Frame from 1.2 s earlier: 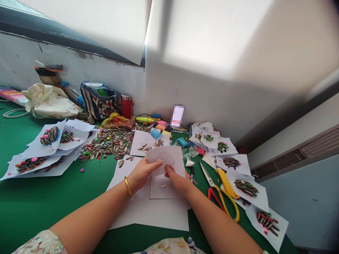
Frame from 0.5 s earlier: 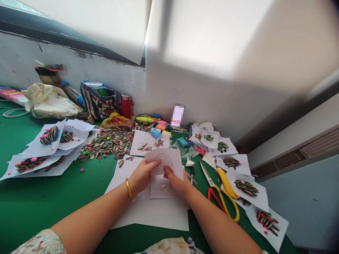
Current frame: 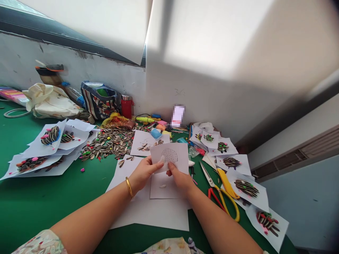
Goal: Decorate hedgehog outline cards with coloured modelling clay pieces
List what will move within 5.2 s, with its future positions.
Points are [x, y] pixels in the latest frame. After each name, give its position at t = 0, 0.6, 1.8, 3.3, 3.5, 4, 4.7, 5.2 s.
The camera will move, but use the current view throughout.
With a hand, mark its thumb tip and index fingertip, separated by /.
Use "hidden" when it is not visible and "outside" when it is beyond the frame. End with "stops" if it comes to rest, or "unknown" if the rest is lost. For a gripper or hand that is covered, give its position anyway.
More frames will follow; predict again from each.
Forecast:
hedgehog outline card with white clay: [169, 157] [170, 157] [170, 157] [168, 156] [168, 156] [176, 149] [168, 171] [162, 154]
left hand: [165, 164]/[165, 160] [165, 163]/[164, 162] [164, 165]/[163, 161] [158, 156]/[156, 161] [157, 156]/[153, 162] [157, 155]/[157, 157] [158, 156]/[160, 160] [158, 156]/[160, 153]
right hand: [169, 162]/[167, 168] [169, 162]/[168, 169] [170, 162]/[169, 169] [172, 160]/[170, 162] [184, 152]/[177, 153] [186, 151]/[184, 149] [179, 165]/[177, 164] [160, 190]/[162, 185]

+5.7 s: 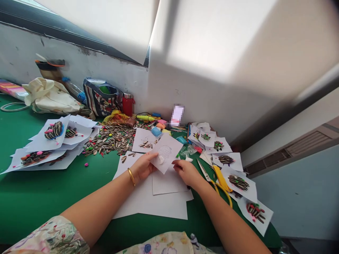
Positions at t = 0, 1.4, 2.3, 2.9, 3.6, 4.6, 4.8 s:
hedgehog outline card with white clay: [166, 152] [167, 151] [159, 170] [159, 170] hidden [158, 169] [159, 169]
pink plastic clay knife: hidden [184, 167] [168, 171] [168, 178] stops
left hand: [160, 153]/[162, 151] [161, 153]/[164, 150] [154, 181]/[157, 170] [154, 181]/[157, 170] unknown
right hand: [176, 168]/[171, 164] [188, 168]/[188, 167] [168, 171]/[163, 170] [170, 180]/[164, 175] [169, 181]/[161, 174] stops

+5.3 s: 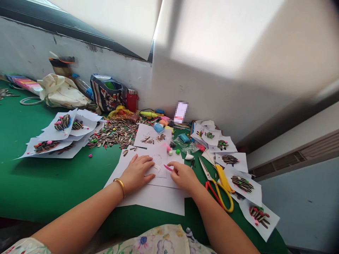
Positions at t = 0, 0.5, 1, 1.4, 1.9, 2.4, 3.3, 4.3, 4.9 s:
pink plastic clay knife: [169, 169] [180, 169] stops
red clay packet: [201, 147] [196, 148] [190, 149] [186, 149] [173, 157] [171, 160] [171, 161] hidden hidden
left hand: [153, 175]/[156, 165] [152, 174]/[155, 165] [152, 173]/[155, 166] [156, 167]/[159, 161] [167, 157]/[169, 157] [168, 160]/[167, 161] [165, 160]/[166, 161] [164, 154]/[161, 154] [165, 157]/[165, 161]
right hand: [174, 172]/[167, 167] [194, 153]/[192, 151] [202, 149]/[202, 148] [190, 149]/[189, 149] [175, 160]/[172, 153] [173, 161]/[169, 156] [171, 161]/[167, 158] [188, 157]/[183, 148] [171, 161]/[167, 155]

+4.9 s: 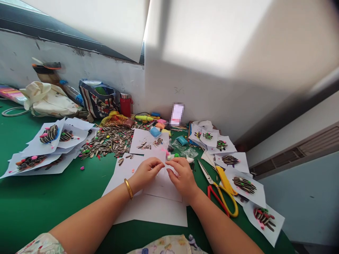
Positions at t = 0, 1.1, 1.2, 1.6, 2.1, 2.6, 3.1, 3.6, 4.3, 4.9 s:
left hand: [164, 165]/[164, 169] [154, 152]/[154, 158] [153, 150]/[153, 156] [159, 156]/[168, 164] [154, 153]/[168, 161] [156, 154]/[169, 161] [155, 154]/[170, 163] [156, 156]/[170, 162] [160, 162]/[169, 160] [159, 162]/[168, 161]
right hand: [170, 169]/[165, 163] [168, 167]/[167, 168] [168, 167]/[167, 168] [171, 164]/[167, 163] [171, 166]/[165, 159] [170, 167]/[165, 159] [168, 169]/[165, 158] stops

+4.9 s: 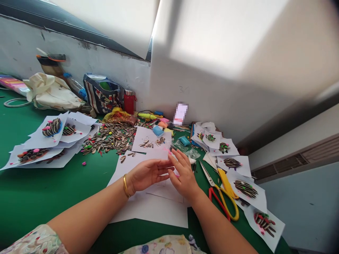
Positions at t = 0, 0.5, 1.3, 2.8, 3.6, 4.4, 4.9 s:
hedgehog outline card with white clay: hidden hidden hidden hidden [157, 164] [173, 166] [173, 167]
left hand: [163, 161]/[172, 161] [162, 160]/[170, 161] [161, 158]/[170, 161] [166, 168]/[172, 163] [153, 151]/[152, 153] [160, 155]/[159, 155] [163, 160]/[161, 161]
right hand: [172, 169]/[168, 155] [176, 167]/[168, 160] [175, 168]/[168, 161] [182, 163]/[176, 158] [176, 163]/[177, 151] [188, 159]/[189, 156] [190, 175]/[187, 170]

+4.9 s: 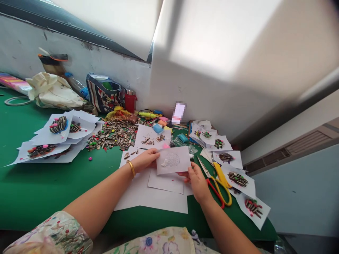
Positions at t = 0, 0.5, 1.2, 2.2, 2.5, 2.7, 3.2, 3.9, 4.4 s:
hedgehog outline card with white clay: [173, 160] [170, 152] [169, 158] [166, 160] [165, 161] stops
left hand: [164, 154]/[162, 155] [160, 148]/[159, 150] [160, 153]/[158, 154] [156, 153]/[154, 155] stops
right hand: [188, 167]/[186, 163] [180, 183]/[175, 177] [179, 184]/[171, 176] [180, 183]/[173, 178] [177, 185]/[170, 181] [178, 184]/[172, 180] [174, 184]/[171, 184] [174, 184]/[171, 183] [174, 182]/[173, 184]

